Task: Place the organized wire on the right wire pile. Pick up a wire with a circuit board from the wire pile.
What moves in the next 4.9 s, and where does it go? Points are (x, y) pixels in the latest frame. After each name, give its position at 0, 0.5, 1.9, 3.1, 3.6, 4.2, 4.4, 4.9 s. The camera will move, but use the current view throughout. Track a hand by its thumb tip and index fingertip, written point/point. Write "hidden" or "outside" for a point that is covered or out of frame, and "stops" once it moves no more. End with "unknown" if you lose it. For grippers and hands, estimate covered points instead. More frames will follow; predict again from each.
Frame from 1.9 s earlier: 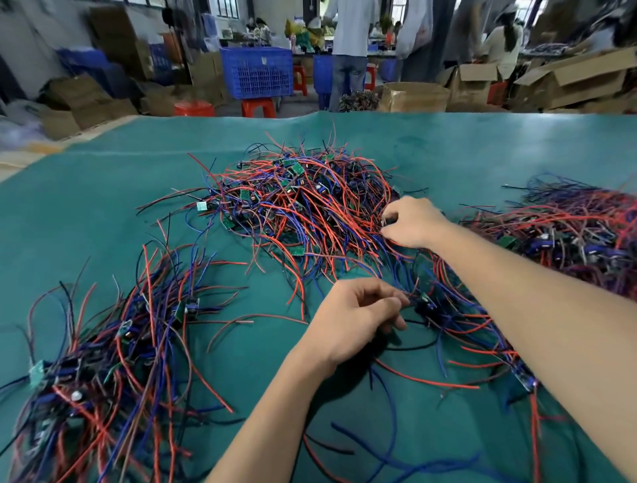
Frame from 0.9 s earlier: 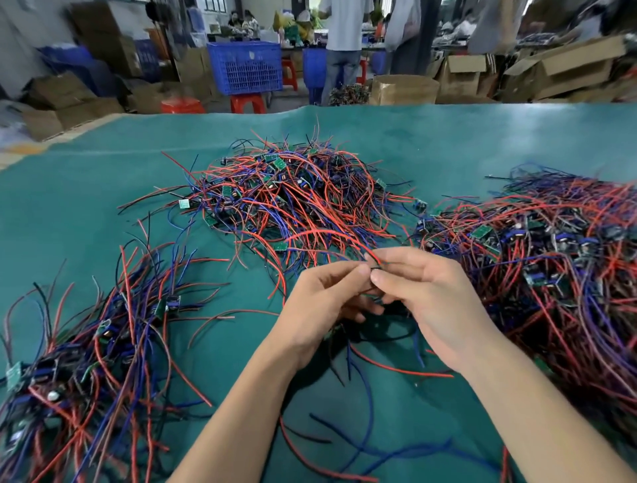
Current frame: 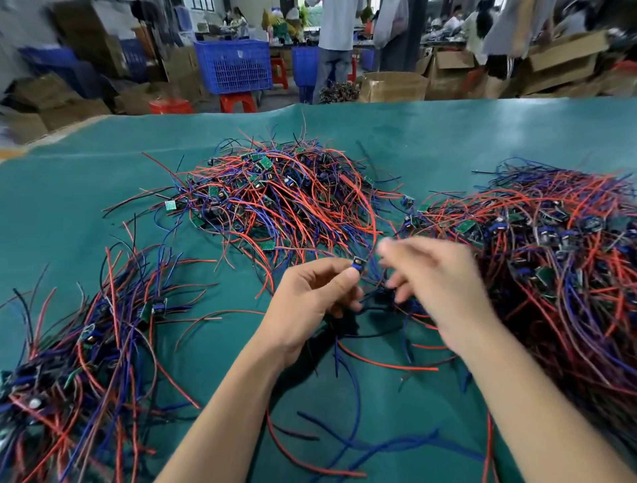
small circuit board with red, blue and black wires: (358, 265) (365, 277) hidden hidden hidden hidden hidden hidden
small circuit board with red, blue and black wires: hidden hidden (357, 205) (342, 255) (382, 262) (591, 206) (575, 197) hidden
left hand: (356, 272)/(363, 279) (369, 283)/(366, 298) (364, 293)/(375, 296) (352, 268)/(362, 282) (372, 289)/(378, 301) (369, 308)/(379, 315) (367, 298)/(377, 307) (363, 298)/(373, 305)
right hand: (382, 248)/(382, 261) (461, 215)/(458, 224) (354, 207)/(348, 198) (340, 296)/(355, 323) (368, 263)/(370, 266) (625, 178)/(607, 185) (582, 154)/(579, 159) (523, 146)/(539, 144)

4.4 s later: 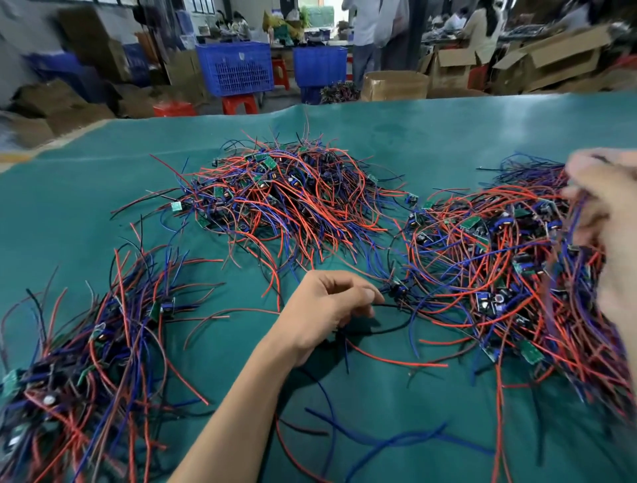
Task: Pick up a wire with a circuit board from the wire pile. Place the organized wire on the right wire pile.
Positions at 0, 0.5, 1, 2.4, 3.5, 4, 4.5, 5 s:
green circuit board with red, blue and black wires: hidden hidden (327, 216) (368, 274) (380, 282) (366, 258) (420, 230) hidden
left hand: (373, 295)/(383, 304) (368, 296)/(379, 303) (366, 297)/(380, 300) (372, 290)/(363, 266) (373, 280)/(370, 297) (363, 272)/(365, 283) (375, 281)/(378, 300) (350, 256)/(366, 274)
right hand: (587, 148)/(584, 153) (527, 142)/(543, 140) (314, 218)/(325, 211) (375, 265)/(380, 279) (377, 257)/(375, 258) (506, 198)/(481, 219) (435, 212)/(432, 220) (507, 192)/(504, 188)

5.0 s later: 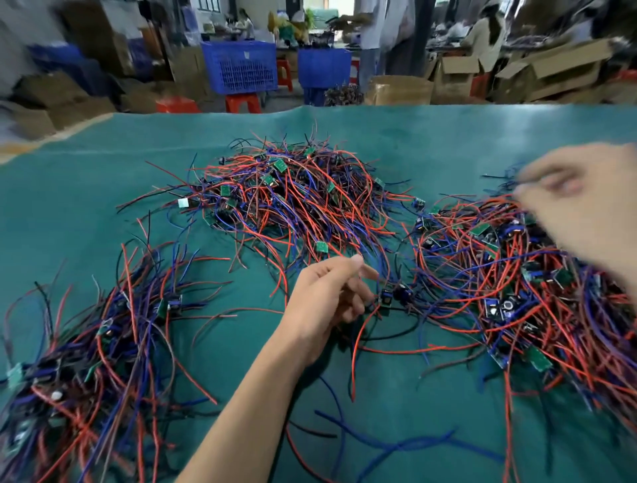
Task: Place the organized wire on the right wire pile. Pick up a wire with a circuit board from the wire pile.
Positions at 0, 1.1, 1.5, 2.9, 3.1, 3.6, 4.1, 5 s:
small circuit board with red, blue and black wires: (386, 297) (393, 291) (405, 294) hidden hidden (589, 200) stops
green circuit board with red, blue and black wires: (321, 247) (321, 247) (321, 247) (321, 247) (321, 247) (310, 247) (341, 248) (346, 261)
left hand: (360, 258)/(376, 277) (392, 291)/(392, 308) (397, 297)/(408, 314) (380, 295)/(387, 303) (379, 293)/(388, 298) (370, 299)/(383, 302) (364, 295)/(371, 288) (347, 255)/(346, 249)
right hand: (521, 200)/(517, 196) (380, 275)/(379, 281) (418, 244)/(423, 247) unknown

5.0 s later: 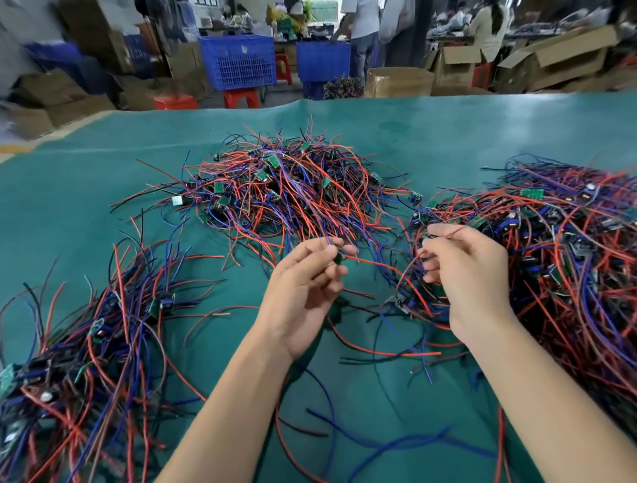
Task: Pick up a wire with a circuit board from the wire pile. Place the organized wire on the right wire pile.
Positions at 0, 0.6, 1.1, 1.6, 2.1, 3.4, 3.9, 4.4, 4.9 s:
green circuit board with red, blue and black wires: (337, 257) (345, 266) (366, 278) (368, 278) (376, 283) (562, 193) (583, 193) stops
small circuit board with red, blue and black wires: hidden hidden hidden hidden hidden hidden (351, 211) (356, 244) (374, 256)
small circuit board with red, blue and black wires: (400, 302) (402, 303) (391, 309) (378, 317) stops
left hand: (339, 251)/(338, 245) (344, 262)/(359, 251) (365, 269)/(373, 262) (367, 266)/(380, 269) (368, 268)/(354, 265) (375, 281)/(385, 278) (375, 290)/(380, 285) (343, 241)/(367, 263) (362, 264)/(376, 287)
right hand: (427, 244)/(425, 230) (394, 239)/(396, 263) (366, 269)/(364, 268) (376, 249)/(387, 255) (488, 200)/(485, 213) (590, 149)/(575, 168) (344, 202)/(354, 218) (352, 293)/(377, 312) (388, 251)/(391, 253)

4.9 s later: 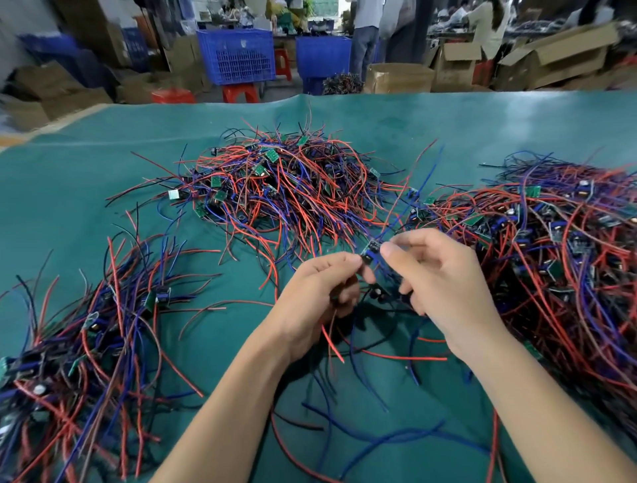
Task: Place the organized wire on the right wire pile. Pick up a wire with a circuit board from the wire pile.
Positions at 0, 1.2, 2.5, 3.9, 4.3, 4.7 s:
small circuit board with red, blue and black wires: (371, 251) (380, 264) hidden hidden hidden hidden
small circuit board with red, blue and black wires: (378, 294) (378, 294) (362, 292) (383, 276) (407, 251) (375, 277)
left hand: (359, 258)/(373, 282) (368, 271)/(379, 295) (350, 256)/(357, 250) (373, 277)/(380, 279) (367, 259)/(379, 277) (387, 291)/(378, 301)
right hand: (385, 246)/(388, 248) (593, 189)/(582, 189) (482, 216)/(477, 210) (376, 255)/(371, 252) (409, 229)/(396, 245) (373, 251)/(375, 273)

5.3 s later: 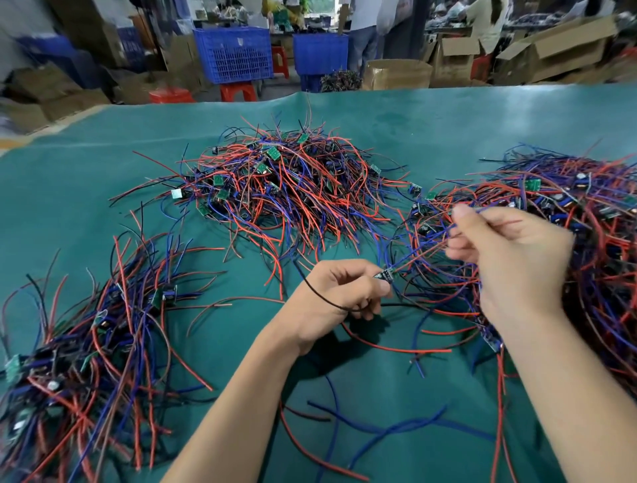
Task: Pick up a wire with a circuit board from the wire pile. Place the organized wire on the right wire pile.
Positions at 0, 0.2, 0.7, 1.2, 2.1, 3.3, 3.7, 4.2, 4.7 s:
small circuit board with red, blue and black wires: (385, 275) (370, 263) (395, 246) (564, 159) hidden hidden hidden hidden hidden
green circuit board with red, blue and black wires: hidden hidden hidden hidden (361, 219) (344, 216) (340, 238) (372, 254) (384, 257)
left hand: (386, 287)/(381, 302) (380, 274)/(378, 288) (380, 278)/(380, 284) (386, 292)/(383, 300) (362, 278)/(366, 270) (340, 236)/(355, 243) (350, 250)/(364, 261) (373, 267)/(382, 290) (383, 263)/(381, 275)
right hand: (457, 210)/(461, 223) (505, 190)/(511, 186) (383, 252)/(377, 249) (566, 125)/(561, 135) (366, 220)/(378, 230) (370, 229)/(361, 227) (355, 344)/(331, 332) (381, 248)/(364, 244) (384, 245)/(383, 250)

